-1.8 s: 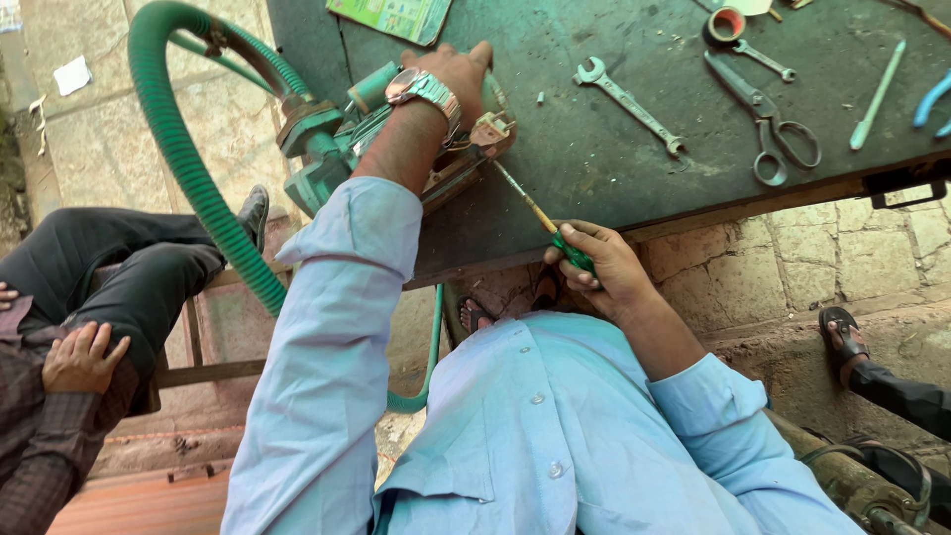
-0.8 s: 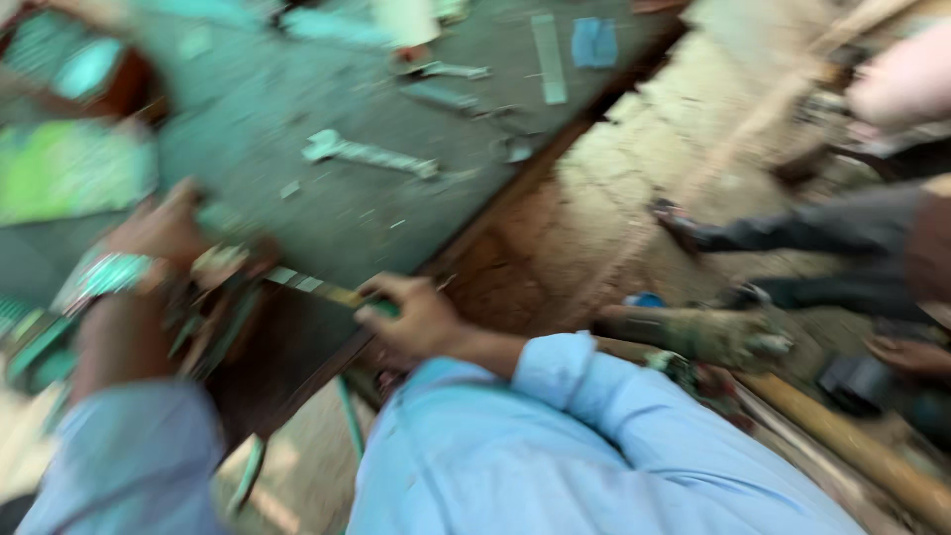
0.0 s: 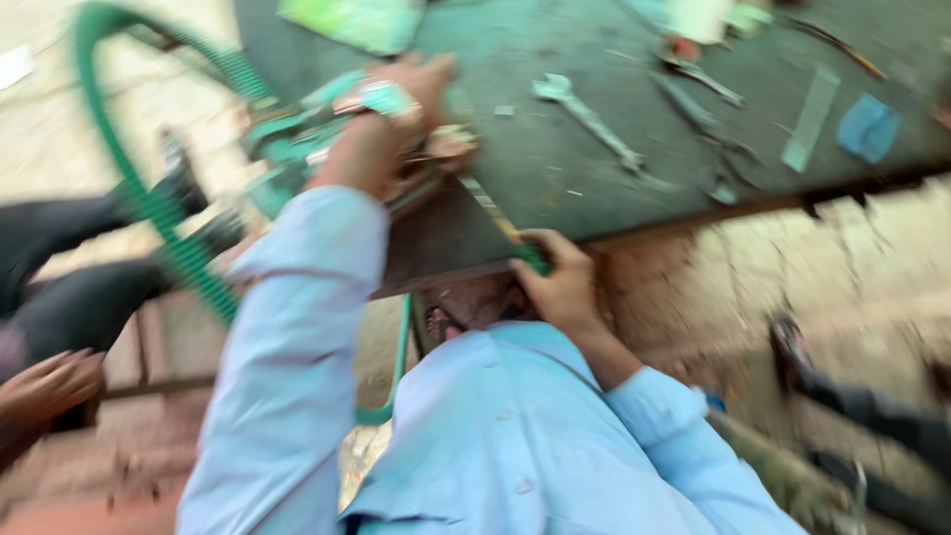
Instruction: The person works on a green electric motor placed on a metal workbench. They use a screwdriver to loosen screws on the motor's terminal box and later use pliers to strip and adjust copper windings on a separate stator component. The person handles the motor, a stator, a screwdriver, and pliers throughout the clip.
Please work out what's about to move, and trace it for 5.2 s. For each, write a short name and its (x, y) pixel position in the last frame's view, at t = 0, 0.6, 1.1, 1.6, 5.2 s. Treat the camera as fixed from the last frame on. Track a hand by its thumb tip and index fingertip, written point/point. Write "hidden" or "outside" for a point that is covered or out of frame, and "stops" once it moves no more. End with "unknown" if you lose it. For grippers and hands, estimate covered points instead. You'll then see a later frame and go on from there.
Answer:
green-handled screwdriver: (507, 229) (521, 226) (522, 225) (529, 233) (569, 85)
left hand: (434, 129)/(440, 75) (446, 132)/(456, 78) (460, 152)/(460, 79) (447, 136)/(461, 75) (262, 79)/(246, 84)
right hand: (511, 261)/(518, 234) (529, 255)/(533, 235) (529, 253)/(531, 234) (539, 242)/(534, 228) (541, 47)/(532, 30)

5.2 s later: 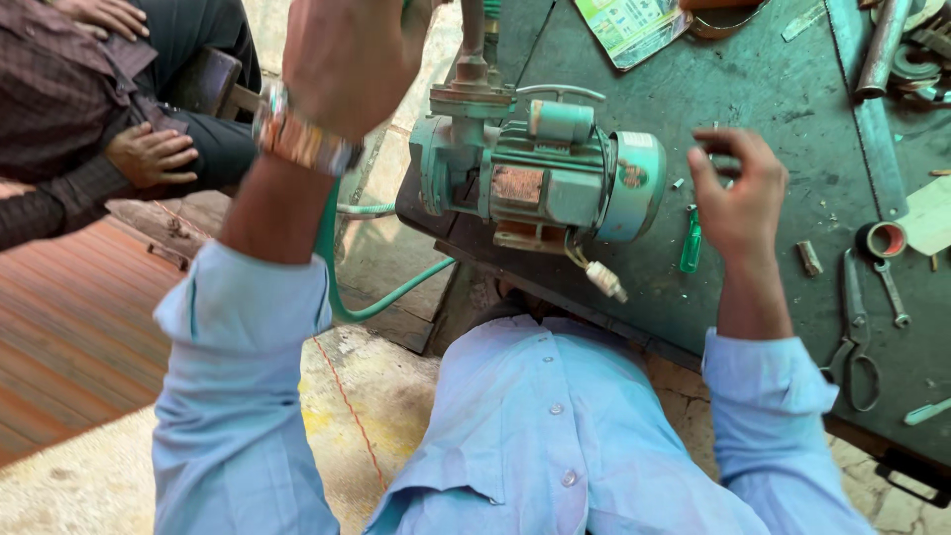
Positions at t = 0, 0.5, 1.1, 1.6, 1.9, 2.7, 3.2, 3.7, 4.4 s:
green electric pump motor with hoses: (542, 175) (504, 143) (530, 149) (530, 119) (511, 106) (542, 144) stops
left hand: (418, 12)/(402, 7) (364, 90)/(339, 96) (384, 117)/(376, 127) (399, 189)/(403, 171) (380, 174)/(373, 163) (353, 197)/(323, 175) (408, 197)/(304, 144) (380, 205)/(203, 102) (369, 95)/(376, 12)
right hand: (693, 151)/(697, 130) (504, 92)/(514, 84) (526, 93)/(555, 96) (529, 84)/(553, 81) (561, 90)/(574, 47) (679, 254)/(706, 216) (718, 290)/(732, 259) (741, 209)/(781, 154) (657, 207)/(656, 192)

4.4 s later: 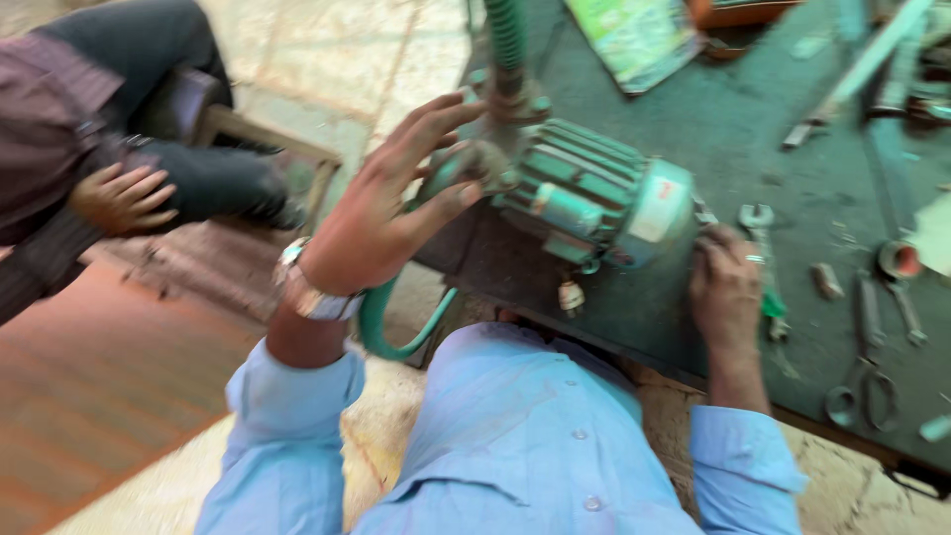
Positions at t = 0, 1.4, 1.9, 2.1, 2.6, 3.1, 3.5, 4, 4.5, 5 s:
green-handled screwdriver: (758, 290) (758, 290) (758, 290) (758, 290) (758, 290) (758, 290) (736, 264) (824, 189) (804, 226) (804, 226)
reddish finned stator with copper windings: hidden outside outside outside outside outside (940, 446) (913, 482) (880, 419) (806, 378)
large open-ended steel wrench: (764, 260) (764, 260) (764, 260) (764, 260) (764, 260) (764, 260) (741, 291) (805, 232) stops
right hand: (700, 255)/(699, 240) (784, 326)/(793, 319) outside outside outside outside outside outside outside/(949, 471) (884, 385)/(892, 408)

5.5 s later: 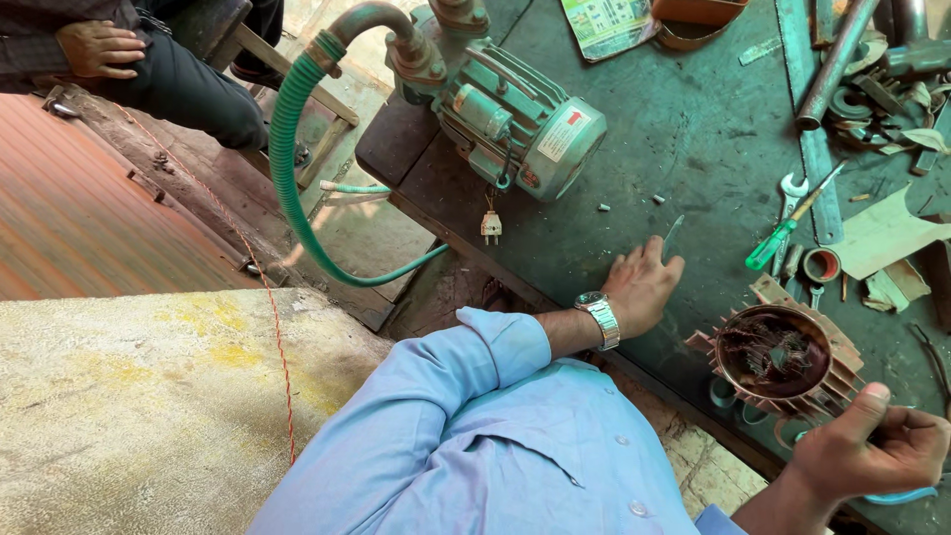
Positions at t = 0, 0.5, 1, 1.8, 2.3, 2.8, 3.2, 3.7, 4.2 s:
reddish finned stator with copper windings: (776, 354) (779, 367) (783, 347) (779, 356) (793, 361) (792, 360) (757, 308) (711, 291) (721, 291)
thin flat metal blade: (672, 235) (680, 247) (691, 208) (711, 143) stops
left hand: (650, 291)/(664, 275) (653, 284)/(670, 264) (670, 246)/(679, 237) (643, 210)/(658, 202) (662, 172)/(668, 169) (698, 245)/(733, 216) (672, 250)/(693, 226) (676, 255)/(679, 230) (707, 271)/(722, 237)
right hand: (876, 395)/(877, 425) (861, 409)/(861, 433) (860, 378)/(860, 405) (865, 379)/(857, 411) (883, 382)/(876, 400) (839, 366)/(846, 386) (864, 339)/(875, 378) (788, 283)/(805, 311) (782, 309)/(799, 309)

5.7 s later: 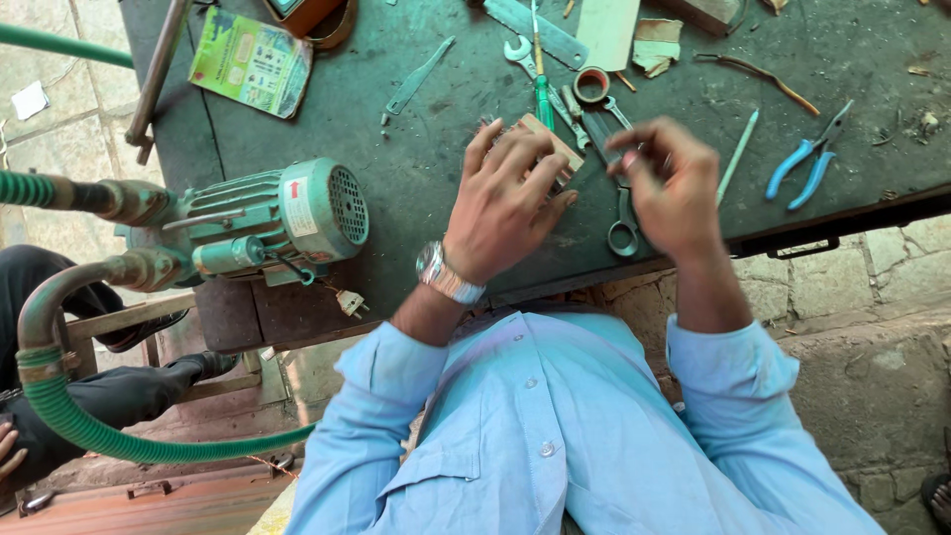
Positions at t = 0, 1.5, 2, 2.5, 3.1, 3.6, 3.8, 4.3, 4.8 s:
reddish finned stator with copper windings: (535, 153) (481, 171) (471, 179) (488, 184) (488, 170) (497, 165) (500, 175) (497, 167) (507, 166)
red and yellow pliers: hidden outside (901, 142) (792, 184) (613, 244) (657, 258) (585, 264) (562, 243) (546, 231)
left hand: (567, 198)/(556, 171) (454, 190)/(441, 206) (444, 219)/(433, 218) (490, 224)/(468, 227) (495, 207)/(474, 212) (491, 208)/(472, 213) (485, 204)/(470, 217) (495, 204)/(474, 217) (507, 205)/(489, 219)
right hand: (625, 159)/(610, 147) outside unknown

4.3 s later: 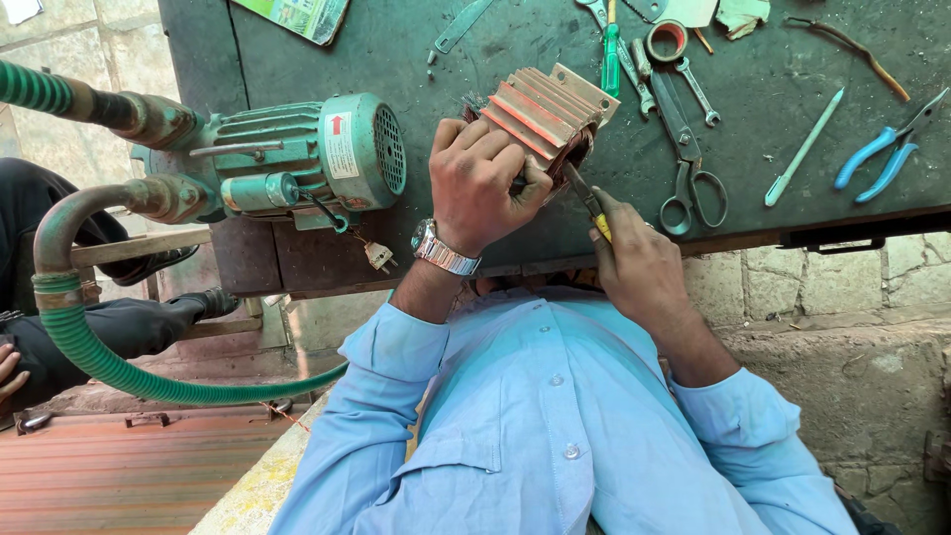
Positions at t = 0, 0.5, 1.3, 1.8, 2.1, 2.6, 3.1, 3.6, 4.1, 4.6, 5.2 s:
reddish finned stator with copper windings: (542, 122) (554, 121) (553, 122) (543, 127) (541, 127) (544, 128) (525, 143) (525, 132) (528, 114) (542, 119) (546, 130)
red and yellow pliers: (596, 213) (580, 199) (601, 225) (618, 194) (617, 187) (606, 210) (582, 253) (654, 202) (628, 190) (604, 202) (601, 206)
left hand: (535, 164)/(511, 176) (548, 165)/(528, 179) (532, 173)/(513, 189) (524, 173)/(499, 185) (522, 171)/(498, 183) (522, 177)/(500, 183) (496, 168)/(475, 186) (497, 168)/(478, 187) (498, 141)/(473, 159) (513, 139)/(491, 158) (517, 150)/(499, 167)
right hand: (595, 231)/(599, 187) (602, 240)/(600, 192) (581, 247)/(578, 226) (642, 210)/(603, 171) (636, 203)/(598, 170) (602, 237)/(610, 204) (568, 288)/(580, 279) (647, 194)/(627, 188) (618, 202)/(608, 192) (602, 214)/(588, 212) (581, 229)/(585, 210)

